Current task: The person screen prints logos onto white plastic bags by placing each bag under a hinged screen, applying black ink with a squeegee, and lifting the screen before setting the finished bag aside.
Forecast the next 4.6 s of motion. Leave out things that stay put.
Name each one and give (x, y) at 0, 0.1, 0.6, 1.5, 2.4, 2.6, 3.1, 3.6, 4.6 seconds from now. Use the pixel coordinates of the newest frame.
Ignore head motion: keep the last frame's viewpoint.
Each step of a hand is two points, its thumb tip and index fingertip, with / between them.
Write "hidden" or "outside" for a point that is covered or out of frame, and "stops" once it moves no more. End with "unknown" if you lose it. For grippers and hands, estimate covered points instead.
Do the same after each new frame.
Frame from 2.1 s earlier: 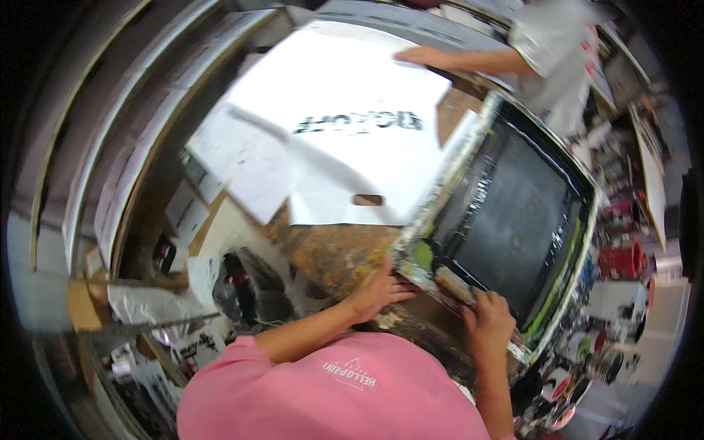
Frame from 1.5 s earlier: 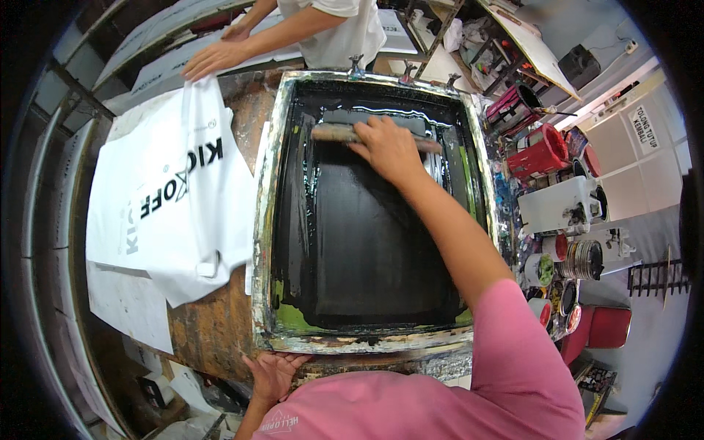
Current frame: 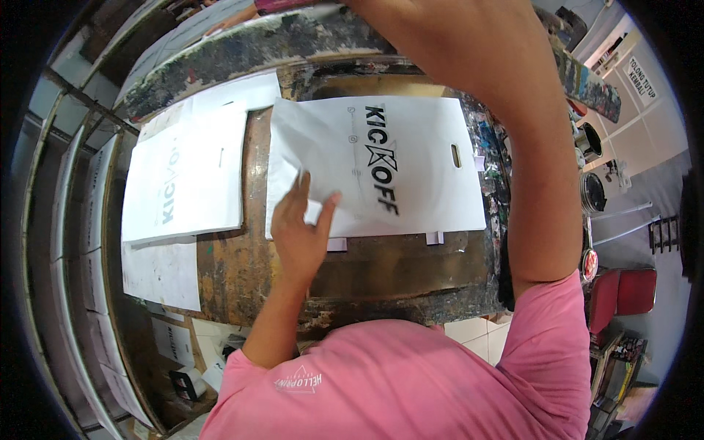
paint-stained screen printing frame: (352, 38) (369, 46) (376, 97) (395, 144) (383, 160) (373, 159) (359, 151) (360, 154) (368, 155)
wooden squeegee: (330, 3) outside (404, 40) (381, 210) (405, 241) (399, 240) (404, 245) (399, 243) (395, 248)
white printed plastic bag: (376, 167) (385, 150) (253, 192) (198, 191) stops
small black rag: hidden hidden hidden (590, 299) (595, 224) (456, 171) (363, 207) (357, 157) (352, 101)
left hand: (332, 203)/(301, 176) (299, 177)/(280, 160) (165, 211)/(154, 194) (325, 233)/(324, 195) (358, 267)/(352, 239) (356, 269)/(357, 231) (358, 256)/(363, 243) (359, 257)/(365, 245) (358, 261)/(366, 249)
right hand: outside/(412, 17) outside/(409, 10) (353, 46)/(394, 32) (466, 258)/(478, 237) (599, 240)/(602, 222) (484, 180)/(474, 162) (383, 207)/(372, 202) (377, 164)/(371, 159) (366, 100)/(364, 99)

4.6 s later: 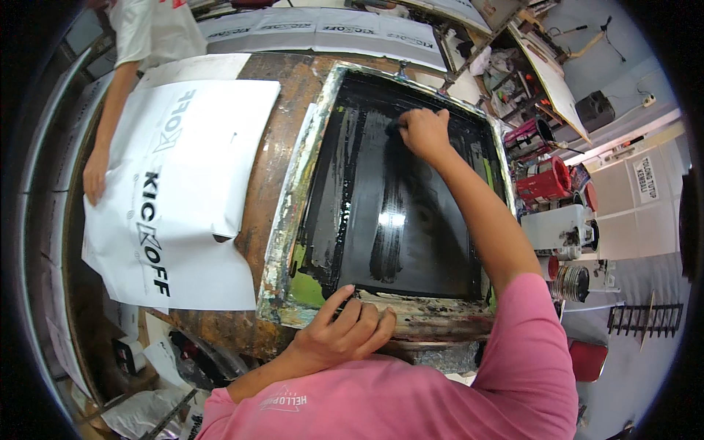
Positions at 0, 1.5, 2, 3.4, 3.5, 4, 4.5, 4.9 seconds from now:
paint-stained screen printing frame: (396, 198) (403, 202) (398, 204) (437, 238) (433, 234) (427, 230) (440, 224) (446, 226)
wooden squeegee: (416, 317) (415, 319) (414, 317) (437, 316) (435, 319) (434, 320) (447, 319) (449, 317)
small black rag: (394, 130) (399, 127) (374, 205) hidden hidden hidden hidden hidden
left hand: (373, 320)/(387, 313) (369, 321)/(381, 314) (367, 320)/(380, 314) (377, 331)/(388, 305) (384, 334)/(384, 308) (384, 335)/(381, 308) (399, 339)/(391, 308) (385, 334)/(397, 307)
right hand: (405, 132)/(402, 129) (402, 131)/(401, 128) (386, 204)/(387, 202) (364, 265)/(360, 263) (361, 268)/(359, 266) (370, 259)/(370, 255) (385, 244)/(386, 240) (395, 234)/(397, 230)

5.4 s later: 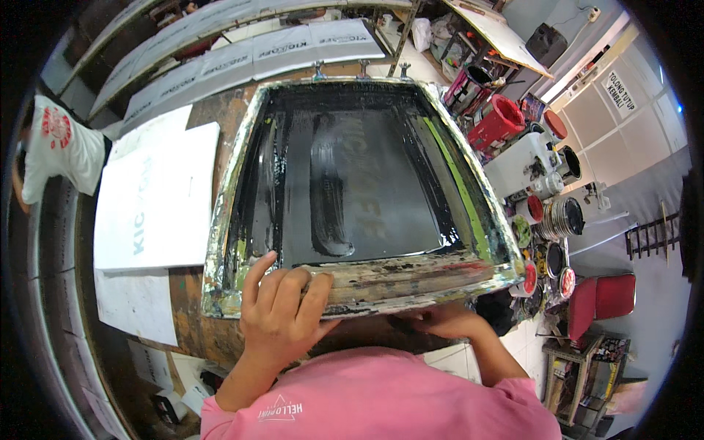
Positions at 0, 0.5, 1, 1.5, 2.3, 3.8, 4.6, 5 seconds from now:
paint-stained screen printing frame: (354, 185) (352, 188) (346, 189) (344, 189) (340, 184) (367, 191) (361, 192) (371, 192)
small black rag: (405, 322) (443, 219) (375, 184) (375, 183) (360, 115) (403, 195) stops
white plastic jerrycan: (523, 167) (523, 167) (523, 167) (523, 167) (523, 167) (540, 165) (509, 223) (526, 159)
left hand: (343, 311)/(322, 278) (335, 301)/(329, 275) (333, 299)/(333, 284) (328, 290)/(331, 282) (341, 305)/(335, 285) (334, 299)/(325, 275) (337, 299)/(326, 274) (343, 301)/(328, 272)
right hand: (413, 323)/(406, 313) (462, 209)/(452, 193) (406, 184)/(395, 170) (395, 183)/(387, 173) (376, 120)/(367, 115) (562, 140)/(568, 115) (509, 200)/(511, 164) (536, 162)/(562, 157)

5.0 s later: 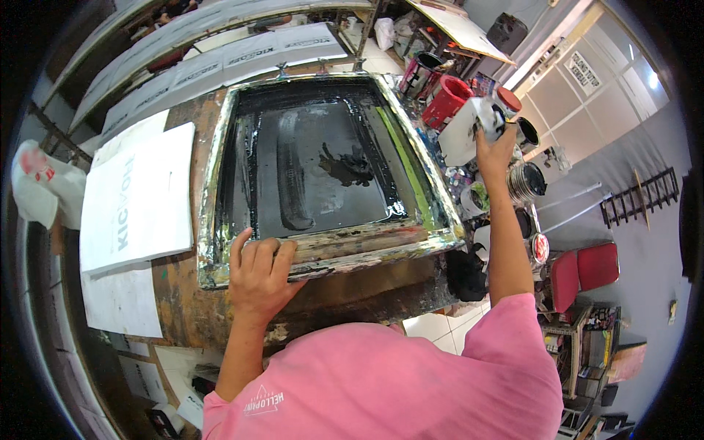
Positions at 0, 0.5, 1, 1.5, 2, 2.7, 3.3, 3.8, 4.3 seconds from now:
paint-stained screen printing frame: (319, 170) (305, 174) (289, 170) (287, 169) (288, 169) (289, 173) (336, 181) (366, 169) (359, 137)
wooden squeegee: (347, 244) (344, 247) (336, 243) (336, 241) (338, 241) (344, 244) (346, 216) (338, 153) (343, 105)
small black rag: (347, 167) (339, 167) (312, 125) (318, 120) (315, 211) (303, 215) (476, 144) (489, 261) (496, 265)
large black cloth: (466, 275) (466, 275) (466, 275) (466, 275) (466, 275) (466, 275) (466, 275) (466, 275) (418, 277)
white plastic jerrycan: (471, 130) (463, 144) stops
left hand: (307, 273)/(288, 245) (307, 273)/(290, 248) (295, 261)/(298, 249) (294, 258)/(296, 249) (293, 259)/(293, 248) (296, 267)/(289, 245) (282, 259)/(270, 222) (277, 217)/(239, 157) (289, 183)/(240, 109)
right hand: (480, 131)/(506, 122) (359, 177)/(355, 167) (318, 121)/(309, 117) (326, 115)/(318, 113) (358, 213)/(334, 215) (340, 218)/(318, 220) (488, 138)/(488, 136) (482, 268)/(493, 254) (421, 276)/(422, 265)

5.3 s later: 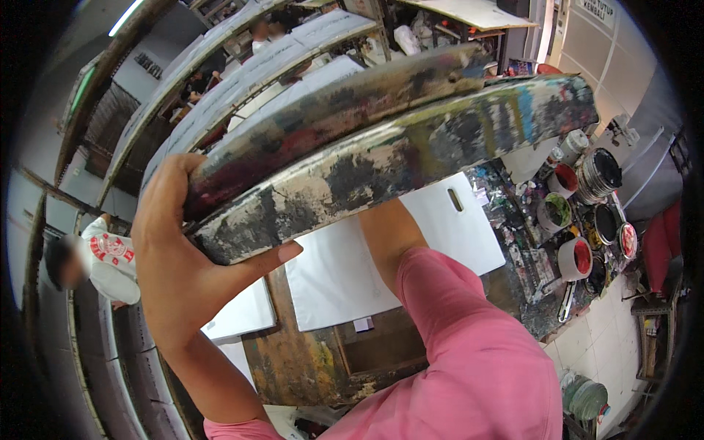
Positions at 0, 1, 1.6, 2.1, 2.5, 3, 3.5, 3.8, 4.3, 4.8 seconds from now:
paint-stained screen printing frame: (385, 159) (387, 150) (393, 139) (412, 133) (395, 117) (373, 144) (365, 191) (358, 202) (396, 213) (346, 230)
wooden squeegee: (336, 115) (340, 102) (329, 106) (351, 100) (330, 93) (300, 118) (344, 153) (342, 162) (383, 167) (443, 177)
large black cloth: hidden hidden hidden hidden (363, 161) (412, 184) (466, 213) (517, 278) (492, 306) (481, 315)
left hand: (283, 244)/(201, 161) (299, 250)/(212, 168) (292, 238)/(205, 164) (303, 242)/(216, 167) (288, 228)/(210, 161) (279, 241)/(199, 139) (318, 255)/(236, 172) (323, 257)/(244, 180) (350, 262)/(242, 212) (354, 272)/(248, 211)
right hand: (381, 106)/(351, 89) (351, 112)/(318, 95) (375, 122)/(338, 94) (332, 132)/(299, 106) (350, 142)/(315, 114) (365, 106)/(325, 90) (528, 169)/(463, 149) (548, 241)/(521, 231) (503, 323)/(498, 295) (495, 319)/(490, 298)

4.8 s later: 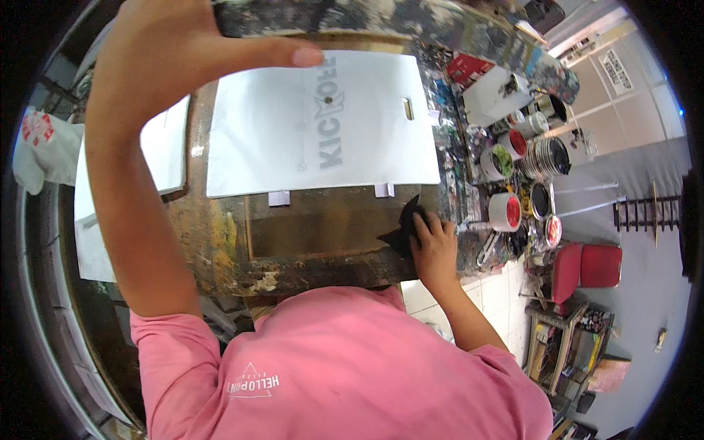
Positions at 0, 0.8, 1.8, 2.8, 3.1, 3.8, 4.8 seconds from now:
paint-stained screen printing frame: (368, 16) (300, 8) (295, 5) outside outside (288, 5) (260, 57)
wooden squeegee: (495, 9) outside outside outside outside outside (309, 13)
large black cloth: (407, 228) (340, 99) (346, 105) (348, 97) (352, 99) (365, 120) (437, 287)
left hand: (346, 69)/outside (310, 29)/outside (305, 19)/outside (325, 19)/outside (319, 12)/outside (312, 19)/outside (327, 107)/(274, 9)
right hand: (417, 239)/(418, 216) (337, 85)/(332, 74) (332, 97)/(332, 78) (339, 98)/(335, 79) (340, 95)/(338, 77) (375, 130)/(368, 102) (327, 32)/(359, 26)

